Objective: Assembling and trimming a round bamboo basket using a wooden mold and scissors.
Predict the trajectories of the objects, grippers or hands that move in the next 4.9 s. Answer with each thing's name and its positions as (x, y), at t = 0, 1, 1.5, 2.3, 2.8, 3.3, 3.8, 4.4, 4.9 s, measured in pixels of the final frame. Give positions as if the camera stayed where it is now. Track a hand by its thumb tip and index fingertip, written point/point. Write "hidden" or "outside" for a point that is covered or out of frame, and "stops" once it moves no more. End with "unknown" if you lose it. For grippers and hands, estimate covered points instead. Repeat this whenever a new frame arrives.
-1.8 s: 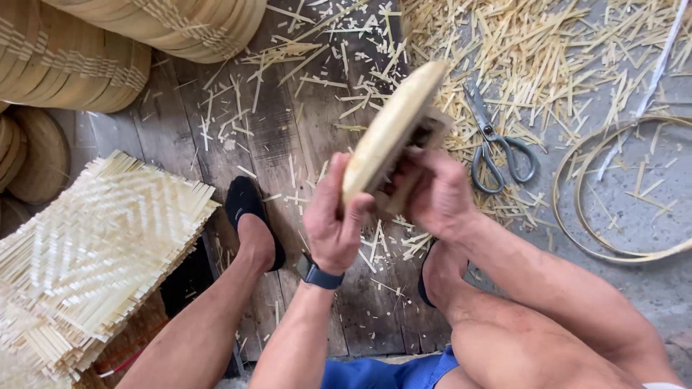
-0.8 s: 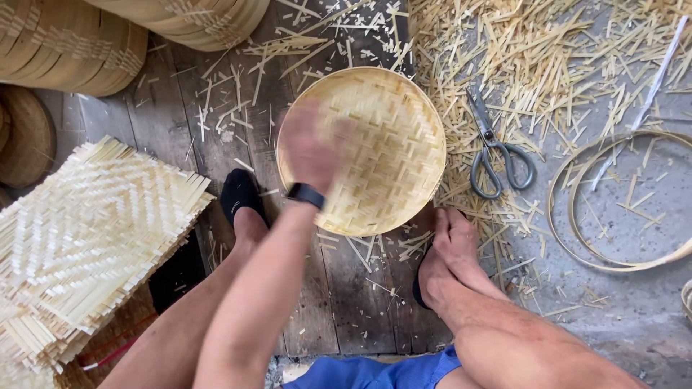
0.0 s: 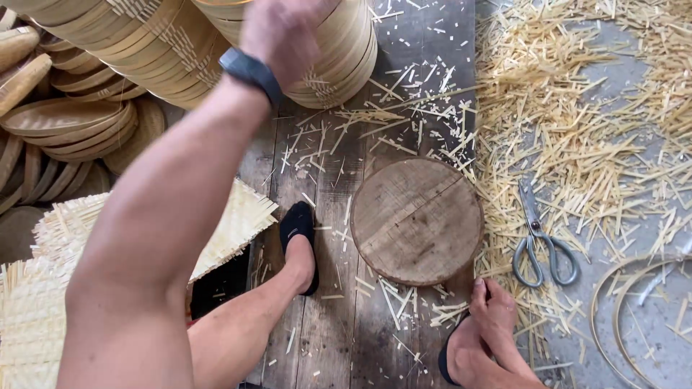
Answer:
woven bamboo mat: (222, 221) (222, 221) (180, 204) (397, 214) (419, 214) (462, 225) (418, 214) (415, 216) (409, 218)
bamboo rim hoop: (654, 322) (654, 322) (654, 322) (654, 322) (654, 322) (654, 322) (654, 322) outside (606, 215)
right hand: (478, 281)/(478, 286) (481, 283)/(480, 286) (480, 286)/(478, 291) (482, 253)/(490, 247) (468, 257)/(490, 236) (413, 256)/(417, 221) (421, 260)/(428, 224) (602, 388)/(610, 387) outside

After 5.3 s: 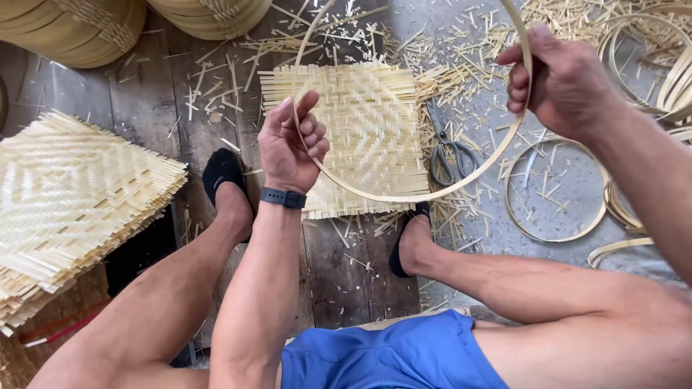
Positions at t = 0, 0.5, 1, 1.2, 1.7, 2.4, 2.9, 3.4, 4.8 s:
bamboo rim hoop: (411, 81) (396, 93) (384, 144) (372, 133) (344, 140) (327, 50) (379, 286) (374, 286) (335, 122)
left hand: (286, 97)/(317, 99) (278, 107)/(301, 124) (279, 120)/(296, 140) (269, 117)/(288, 128) (277, 149)/(268, 137) (260, 113)/(287, 91) (290, 174)/(340, 225) (286, 186)/(302, 237) (249, 133)/(245, 124)
right hand: (542, 28)/(505, 58) (516, 31)/(499, 70) (461, 60)/(475, 93) (453, 67)/(449, 91) (407, 136)/(410, 123) (410, 86)/(417, 83) (335, 224)/(360, 199) (302, 237)/(330, 216) (404, 114)/(407, 101)

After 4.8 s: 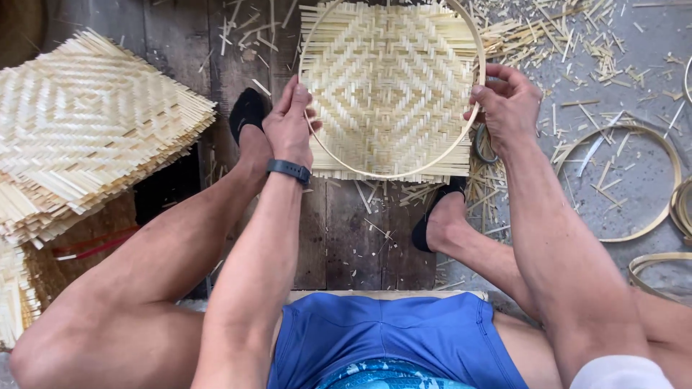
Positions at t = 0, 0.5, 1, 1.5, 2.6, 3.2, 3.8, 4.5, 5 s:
woven bamboo mat: (389, 91) (389, 91) (389, 91) (389, 91) (412, 83) (399, 111) (394, 98) (395, 147) (417, 136)
bamboo rim hoop: (391, 84) (395, 100) (397, 100) (398, 106) (407, 102) (397, 118) (394, 101) (395, 148) (424, 111)
gray-handled scissors: (484, 140) (484, 140) (484, 140) (484, 140) (484, 140) (484, 140) (484, 140) (484, 140) (500, 126)
left hand: (296, 84)/(293, 73) (323, 103)/(313, 94) (325, 106)/(320, 101) (326, 112)/(320, 106) (409, 16)/(412, 13) (397, 27)/(391, 41) (294, 63)/(283, 76) (312, 104)/(320, 125) (278, 31)/(322, 37)
right hand: (474, 85)/(482, 69) (467, 101)/(475, 86) (470, 100)/(477, 97) (470, 106)/(477, 103) (371, 127)/(380, 99) (436, 28)/(440, 42) (566, 20)/(567, 31) (481, 127)/(465, 136) (548, 78)/(504, 79)

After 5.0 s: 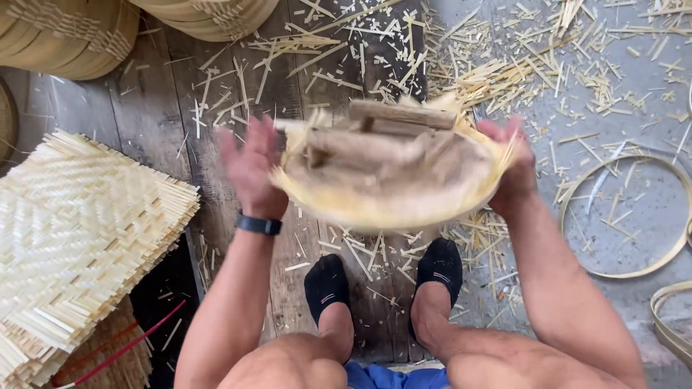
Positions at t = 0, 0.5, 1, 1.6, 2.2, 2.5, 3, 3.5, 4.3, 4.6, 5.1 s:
round wooden mold: (389, 160) (380, 176) (381, 179) (378, 180) (380, 183) (381, 186) (382, 181) (380, 182) (378, 188) (368, 183) (368, 186)
woven bamboo mat: (389, 205) (382, 176) (383, 179) (380, 180) (381, 183) (382, 186) (382, 182) (380, 183) (376, 190) (366, 183) (367, 185)
bamboo rim hoop: (391, 178) (380, 177) (381, 179) (377, 181) (380, 183) (381, 186) (382, 182) (380, 183) (378, 189) (368, 183) (368, 186)
gray-handled scissors: (495, 157) (489, 156) (494, 209) (472, 193) (459, 173) (470, 178) (473, 215) (486, 220) (457, 167) (471, 172) (464, 175)
left hand: (222, 139)/(274, 120) (378, 181)/(322, 146) (400, 213)/(358, 152) (403, 220)/(376, 158) (396, 229)/(387, 178) (390, 233)/(388, 181) (387, 213)/(333, 167) (377, 209)/(323, 175) (356, 207)/(341, 155) (415, 221)/(386, 166) (386, 240)/(396, 187)
right hand: (519, 124)/(474, 123) (490, 172)/(506, 162) (478, 231)/(499, 225) (473, 204)/(494, 203) (458, 187)/(488, 179) (482, 189)/(495, 188) (459, 224)/(485, 217) (476, 227)/(496, 237) (463, 180)/(489, 175) (473, 189)/(496, 182) (467, 187)/(488, 184)

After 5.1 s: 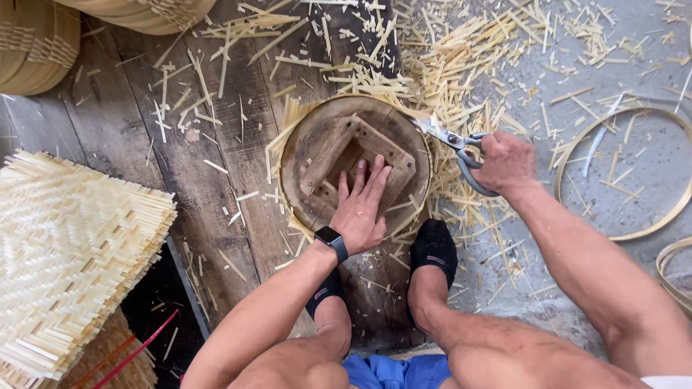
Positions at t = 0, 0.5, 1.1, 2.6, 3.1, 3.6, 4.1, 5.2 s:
gray-handled scissors: (456, 144) (454, 136) (444, 130) (454, 134) (474, 122) (453, 127) (441, 126) (449, 144)
left hand: (381, 222)/(385, 166) (362, 224)/(387, 183) (412, 206)/(361, 155) (355, 227)/(380, 182) (376, 218)/(366, 165) (392, 204)/(367, 146) (384, 207)/(373, 152) (362, 223)/(393, 181)
right hand: (460, 156)/(482, 151) (464, 148)/(484, 141) (452, 144)/(481, 128) (461, 144)/(483, 138) (473, 138)/(497, 134) (474, 140)/(489, 137) (456, 137)/(476, 128) (453, 157)/(475, 150)

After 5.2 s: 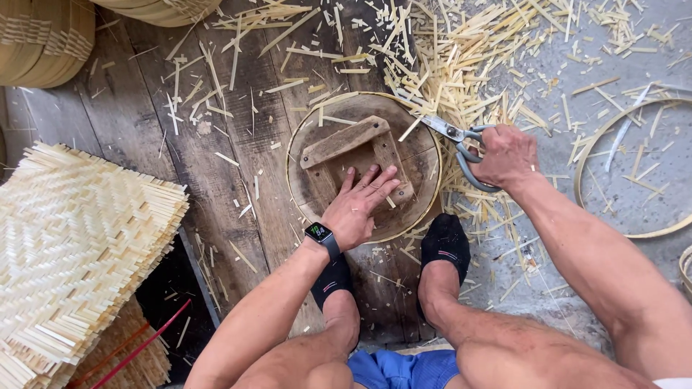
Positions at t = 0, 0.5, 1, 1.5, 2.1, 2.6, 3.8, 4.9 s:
round wooden mold: (363, 166) (362, 167) (363, 170) (364, 172) (371, 175) (371, 175) (382, 147) (386, 143)
woven bamboo mat: (363, 166) (362, 167) (363, 170) (364, 172) (371, 175) (371, 175) (382, 147) (386, 143)
bamboo rim hoop: (363, 166) (362, 167) (363, 170) (364, 172) (371, 175) (371, 175) (382, 147) (386, 143)
gray-handled scissors: (456, 137) (457, 159) (441, 126) (442, 126) (508, 133) stops
left hand: (365, 219)/(397, 176) (362, 219)/(396, 179) (365, 222)/(398, 183) (360, 227)/(394, 199) (406, 90)/(398, 95) (387, 93)/(373, 97) (266, 98)/(264, 96) (309, 138)/(311, 139)
right hand: (460, 151)/(483, 143) (461, 173)/(484, 170) (450, 146)/(480, 130) (452, 143)/(479, 128) (470, 169)/(482, 156) (437, 166)/(443, 167) (451, 181)/(452, 180) (436, 164)/(450, 146)

